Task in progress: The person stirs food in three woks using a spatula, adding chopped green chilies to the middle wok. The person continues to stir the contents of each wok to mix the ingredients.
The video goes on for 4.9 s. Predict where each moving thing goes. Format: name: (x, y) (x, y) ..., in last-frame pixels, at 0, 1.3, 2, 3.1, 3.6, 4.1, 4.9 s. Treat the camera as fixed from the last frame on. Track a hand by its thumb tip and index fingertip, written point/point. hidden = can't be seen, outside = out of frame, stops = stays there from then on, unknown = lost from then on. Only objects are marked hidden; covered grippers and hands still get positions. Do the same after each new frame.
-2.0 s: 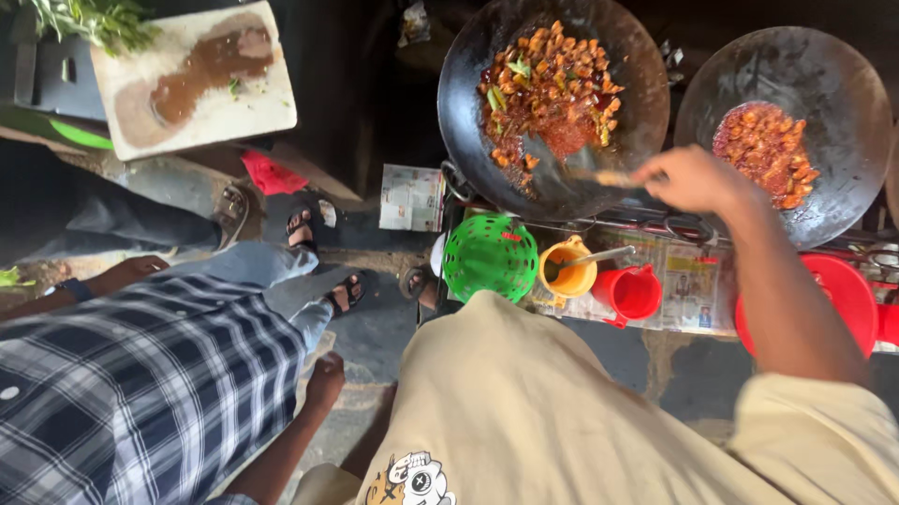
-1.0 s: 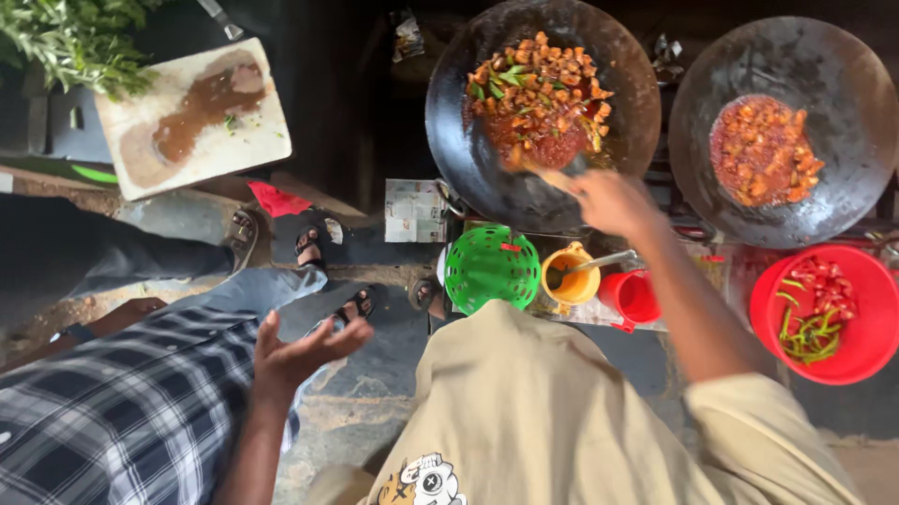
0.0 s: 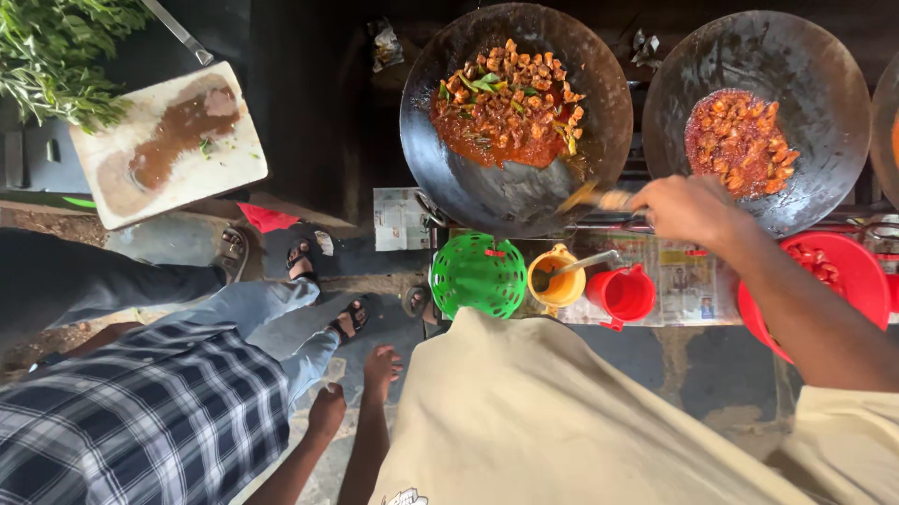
metal spatula with wrapped handle: (607, 201) (614, 199) (550, 98) (538, 120) (512, 140) (536, 139) (601, 167)
left hand: (386, 350)/(387, 343) (390, 354)/(389, 352) (400, 326)/(404, 326) (381, 324)/(388, 317) (249, 269)/(271, 249) (308, 302)/(301, 301) (335, 300)/(331, 301)
right hand: (654, 218)/(630, 207) (655, 237)/(647, 223) (576, 128)/(571, 113) (575, 140)/(545, 127) (558, 162)/(526, 153) (558, 196)/(545, 159) (647, 192)/(628, 174)

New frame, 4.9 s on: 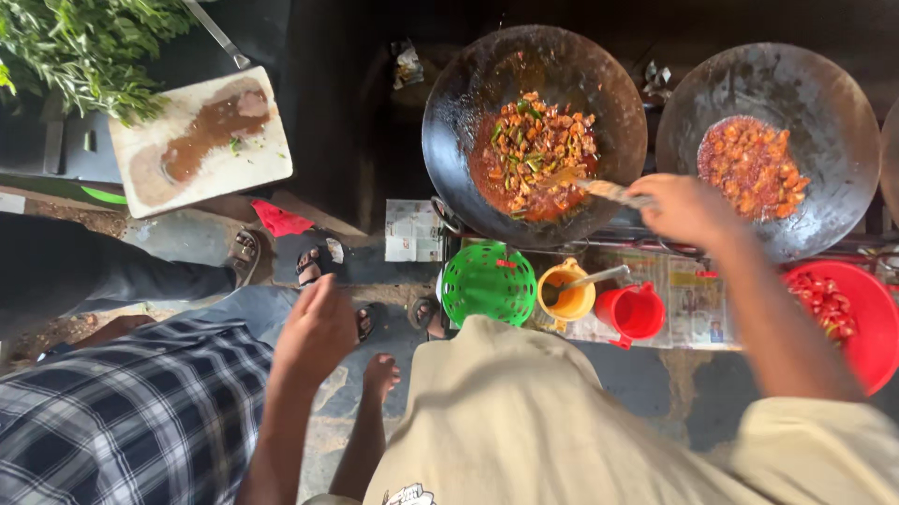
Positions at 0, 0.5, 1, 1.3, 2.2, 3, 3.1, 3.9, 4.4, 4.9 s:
metal spatula with wrapped handle: (600, 188) (627, 198) (629, 212) (524, 202) (488, 169) (466, 115) (453, 146) (611, 90) (626, 65) (582, 27)
left hand: (337, 316)/(333, 317) (366, 370)/(365, 369) (333, 342)/(360, 333) (257, 325)/(339, 317) (246, 292)/(294, 273) (385, 352)/(387, 349) (385, 353)/(386, 350) (379, 369)/(380, 368) (318, 335)/(320, 331) (337, 240)/(332, 237)
right hand: (645, 213)/(626, 195) (680, 207)/(656, 194) (672, 214)/(647, 205) (557, 215)/(542, 208) (515, 173)/(508, 168) (483, 149)/(477, 133) (484, 177)/(477, 168) (667, 112)/(645, 97) (673, 95)/(653, 77) (633, 45)/(612, 30)

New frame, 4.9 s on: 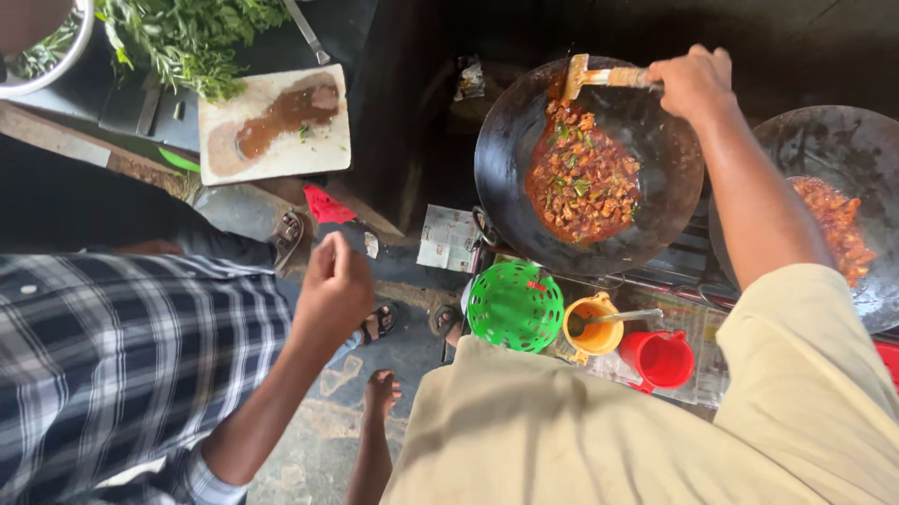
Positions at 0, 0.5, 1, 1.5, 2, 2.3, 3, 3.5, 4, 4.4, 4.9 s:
metal spatula with wrapped handle: (615, 77) (577, 156) (578, 168) (593, 217) (605, 227) (609, 223) (608, 228) (622, 223) (633, 224) (620, 223) (555, 255)
left hand: (341, 248)/(335, 245) (324, 231)/(319, 228) (301, 284)/(294, 289) (326, 329)/(345, 318) (318, 324)/(342, 320) (285, 284)/(332, 288) (398, 355)/(398, 352) (397, 352)/(397, 349) (396, 357)/(397, 354) (398, 357)/(399, 353) (386, 340)/(387, 337)
right hand: (664, 99)/(645, 83) (605, 178)/(588, 165) (610, 209)/(597, 191) (619, 251)/(603, 234) (632, 254)/(616, 243) (637, 250)/(622, 239) (641, 256)/(626, 243) (655, 253)/(645, 234) (670, 264)/(662, 239) (647, 281)/(643, 258) (599, 308)/(594, 281)

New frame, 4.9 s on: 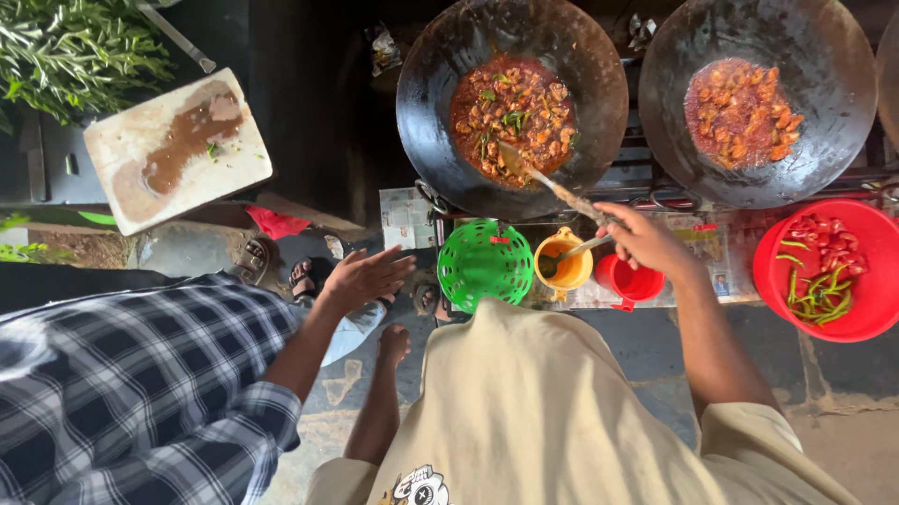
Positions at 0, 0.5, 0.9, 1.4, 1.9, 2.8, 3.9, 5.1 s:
metal spatula with wrapped handle: (558, 191) (562, 202) (573, 196) (585, 191) (587, 167) (553, 226) (824, 168) (821, 91)
small metal ladle: (573, 251) (573, 251) (573, 251) (573, 251) (573, 251) (573, 251) (573, 251) (605, 233)
left hand: (411, 326)/(410, 323) (415, 326)/(415, 324) (420, 331)/(420, 329) (422, 331)/(421, 328) (423, 331)/(422, 328) (423, 327)/(422, 325) (576, 287)/(574, 293) (611, 228)/(609, 227)
right hand: (615, 229)/(602, 205) (607, 231)/(596, 206) (617, 218)/(600, 195) (629, 215)/(611, 193) (628, 226)/(626, 199) (562, 299)/(563, 296) (832, 214)/(834, 185) (863, 108)/(831, 104)

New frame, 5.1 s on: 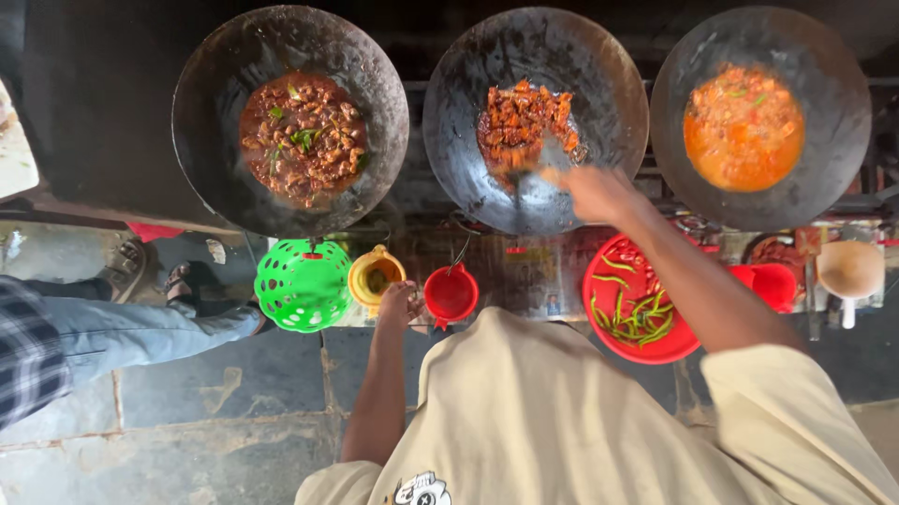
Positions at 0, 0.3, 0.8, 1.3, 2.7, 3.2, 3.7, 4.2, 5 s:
metal spatula with wrapped handle: (553, 175) (547, 146) (513, 113) (533, 136) (541, 139) (528, 93) (554, 106) (590, 182) (546, 166)
small metal ladle: (389, 289) (378, 306) (381, 297) stops
left hand: (411, 280)/(411, 278) (391, 319)/(389, 307) (363, 339)/(360, 336) (380, 368)/(383, 368) (377, 354)/(379, 349) (367, 346)/(369, 340) (351, 365)/(353, 360) (353, 363)/(359, 360) (352, 353)/(355, 348)
right hand: (582, 195)/(564, 187) (575, 165)/(559, 156) (545, 138)/(530, 126) (567, 163)/(550, 151) (583, 154)/(567, 149) (571, 109)/(548, 104) (588, 135)/(576, 130) (619, 193)/(606, 188) (580, 176)/(566, 169)

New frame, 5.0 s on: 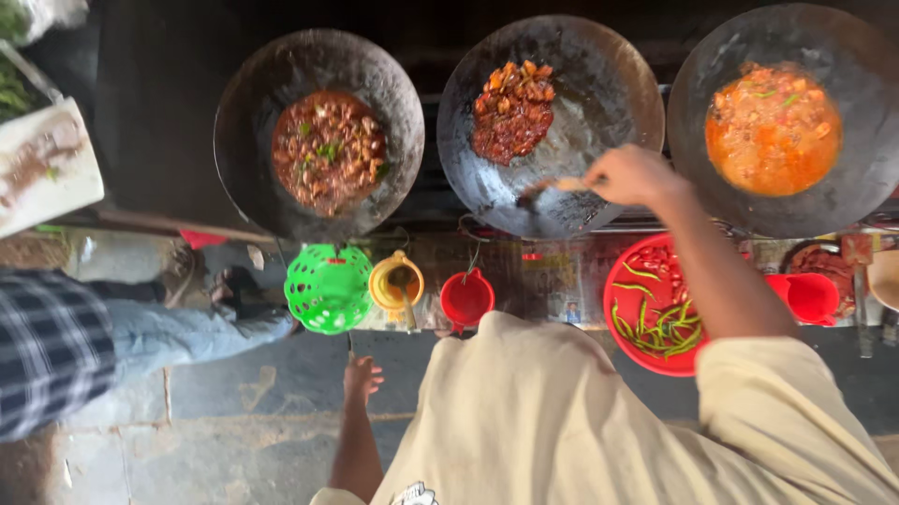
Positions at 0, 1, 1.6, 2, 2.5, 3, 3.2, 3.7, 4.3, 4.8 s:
metal spatula with wrapped handle: (567, 184) (557, 134) (536, 183) (578, 118) (559, 97) (536, 132) (555, 145) (591, 105) (562, 237) (507, 122)
left hand: (373, 355)/(376, 351) (390, 369)/(391, 367) (395, 380)/(396, 377) (393, 376)/(396, 373) (379, 394)/(380, 390) (378, 401)/(379, 399) (379, 405)/(381, 404) (385, 372)/(386, 369) (383, 397)/(384, 396) (373, 393)/(376, 389)
right hand: (601, 195)/(588, 187) (584, 159)/(577, 146) (551, 231)/(546, 214) (599, 143)/(594, 129) (584, 118)/(568, 104) (565, 160)/(547, 145) (574, 169)/(557, 151) (604, 159)/(597, 139) (589, 260)/(569, 238) (520, 167)/(510, 139)

